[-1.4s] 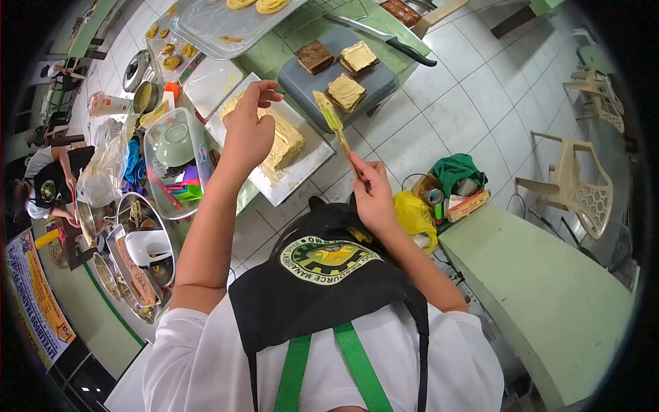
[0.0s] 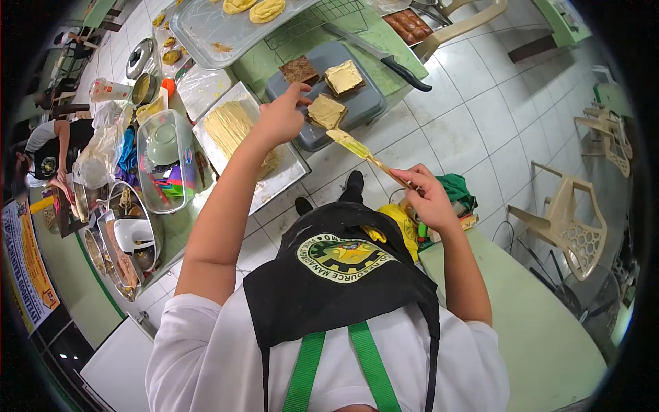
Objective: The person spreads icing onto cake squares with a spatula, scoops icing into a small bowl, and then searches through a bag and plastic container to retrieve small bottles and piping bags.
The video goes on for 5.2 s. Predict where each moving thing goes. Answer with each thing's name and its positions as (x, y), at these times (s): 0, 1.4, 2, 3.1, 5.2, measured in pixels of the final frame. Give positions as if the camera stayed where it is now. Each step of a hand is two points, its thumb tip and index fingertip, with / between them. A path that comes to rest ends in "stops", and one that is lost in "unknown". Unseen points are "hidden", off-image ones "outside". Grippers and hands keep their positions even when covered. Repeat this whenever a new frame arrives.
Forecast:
green spatula with wooden handle: (369, 158) (413, 119) (406, 123) (407, 90) (291, 211)
left hand: (292, 114)/(306, 89) (331, 129)/(317, 82) (325, 119)/(293, 82) (264, 146)/(260, 91) (233, 325)/(244, 309)
right hand: (409, 193)/(393, 171) (440, 164)/(431, 137) (432, 170)/(423, 145) (428, 143)/(420, 114) (320, 282)/(317, 237)

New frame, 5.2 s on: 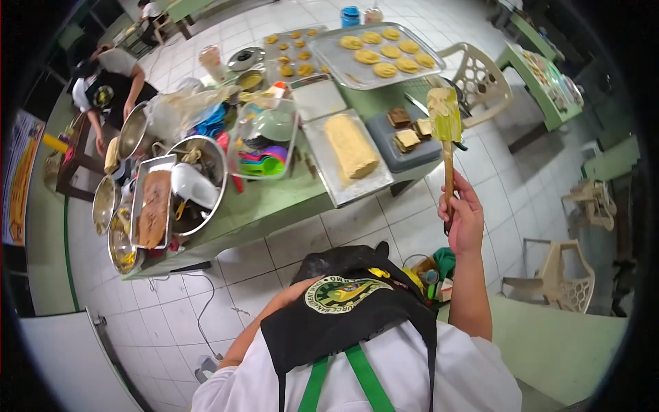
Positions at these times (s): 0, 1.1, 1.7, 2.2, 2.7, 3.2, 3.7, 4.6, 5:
green spatula with wooden handle: (448, 146) (468, 148) (454, 138) (448, 129) (451, 135) (447, 143) (449, 135) (456, 149) (465, 136)
left hand: (321, 286)/(329, 276) (432, 139)/(428, 105) (434, 136)/(428, 104) (425, 141)/(420, 127) (405, 145)/(399, 128) (408, 145)/(406, 133) (412, 143)/(411, 130) (421, 149)/(419, 135) (430, 139)/(427, 127)
right hand: (452, 199)/(451, 171) (482, 171)/(477, 161) (475, 156)/(468, 147) (473, 143)/(464, 132) (474, 146)/(466, 137) (468, 153)/(462, 144) (471, 146)/(463, 136) (480, 155)/(471, 147) (486, 151)/(479, 141)

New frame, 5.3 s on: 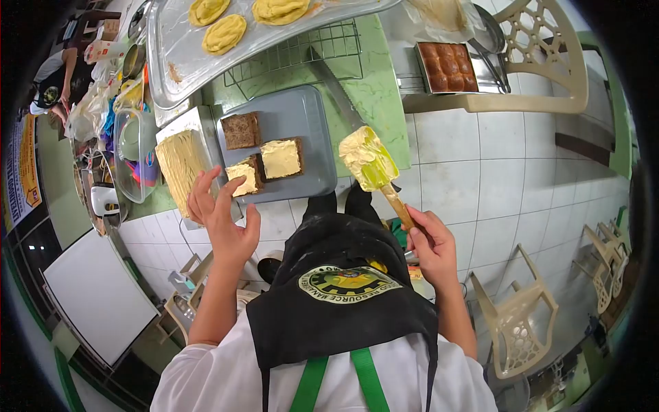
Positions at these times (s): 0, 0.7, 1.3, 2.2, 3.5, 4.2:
green spatula with wooden handle: (385, 185) (369, 168) (351, 143) (220, 209) (71, 244) (70, 193)
left hand: (248, 208)/(243, 181) (243, 206)/(232, 194) (181, 179)/(176, 153) (125, 214)/(118, 205) (188, 288)/(191, 287) (168, 273)/(170, 271)
right hand: (412, 232)/(406, 209) (395, 203)/(387, 180) (370, 204)/(366, 174) (250, 278)/(252, 249) (73, 245)/(70, 241) (67, 190)/(68, 187)

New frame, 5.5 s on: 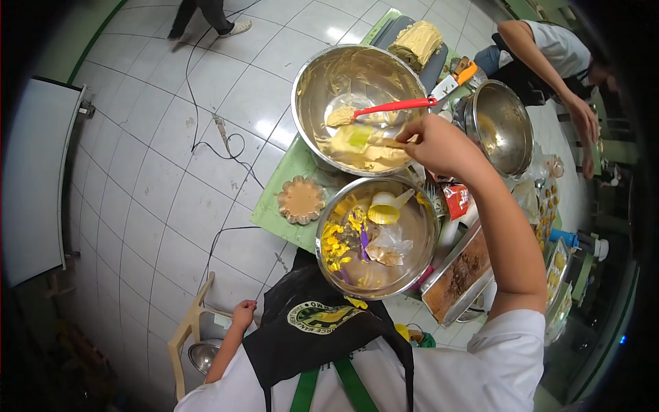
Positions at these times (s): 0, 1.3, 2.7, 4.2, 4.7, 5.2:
green spatula with wooden handle: (377, 140) (510, 323) (515, 362) (527, 319) (529, 319) (534, 316)
left hand: (255, 305)/(256, 304) (476, 398)/(491, 399) (542, 333)/(546, 330) (524, 314)/(527, 312) (526, 314)/(529, 312) (524, 321)/(528, 318)
right hand: (413, 152)/(405, 146) (501, 355)/(500, 341) (509, 374)/(509, 369) (530, 325)/(532, 322) (533, 324)/(534, 322) (537, 323)/(538, 320)

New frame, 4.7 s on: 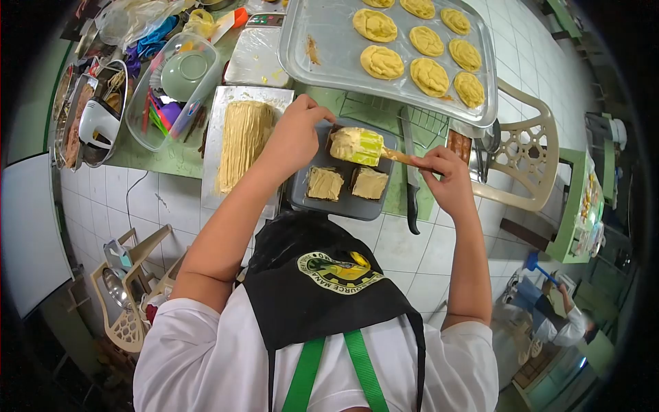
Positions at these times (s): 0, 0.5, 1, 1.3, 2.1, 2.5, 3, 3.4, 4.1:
green spatula with wooden handle: (383, 152) (387, 135) (383, 141) (384, 146) (387, 153) (407, 154) (386, 141) (385, 139) (373, 159)
left hand: (306, 128)/(330, 120) (285, 141)/(305, 130) (255, 167)/(275, 152) (259, 169)/(276, 156) (325, 157)/(335, 126) stops
right hand: (426, 171)/(415, 158) (433, 159)/(421, 145) (426, 168)/(414, 154) (427, 174)/(416, 160) (426, 171)/(415, 159) (445, 174)/(438, 159) (419, 171)/(413, 153) (418, 170)/(414, 150) (406, 191)/(404, 172)

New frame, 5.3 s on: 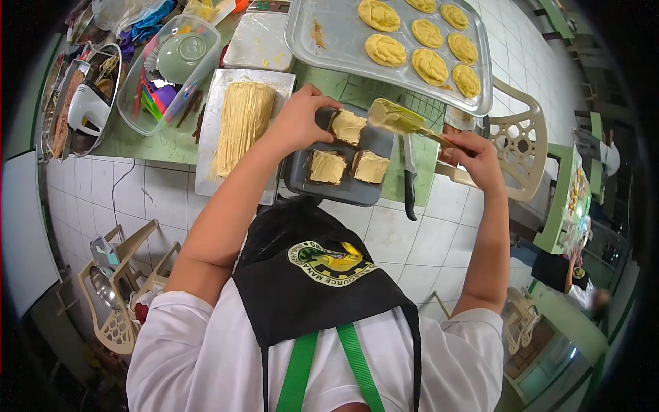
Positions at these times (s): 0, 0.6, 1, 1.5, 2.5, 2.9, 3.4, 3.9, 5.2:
green spatula with wooden handle: (420, 129) (395, 139) (419, 128) (388, 160) (348, 173) (338, 167) (338, 148) (351, 163) (331, 156)
left hand: (328, 140)/(338, 108) (328, 140)/(338, 109) (325, 138)/(335, 104) (232, 109)/(247, 87) (162, 104)/(172, 86) (155, 105)/(164, 87) (150, 105)/(159, 89) (154, 106)/(164, 88) (157, 107)/(166, 90)
right hand: (447, 156)/(441, 139) (432, 153)/(421, 138) (446, 166)/(443, 143) (403, 206)/(406, 184) (351, 223)/(359, 201) (338, 210)/(349, 192) (342, 194)/(351, 174) (350, 206)/(359, 190) (341, 201)/(346, 183)

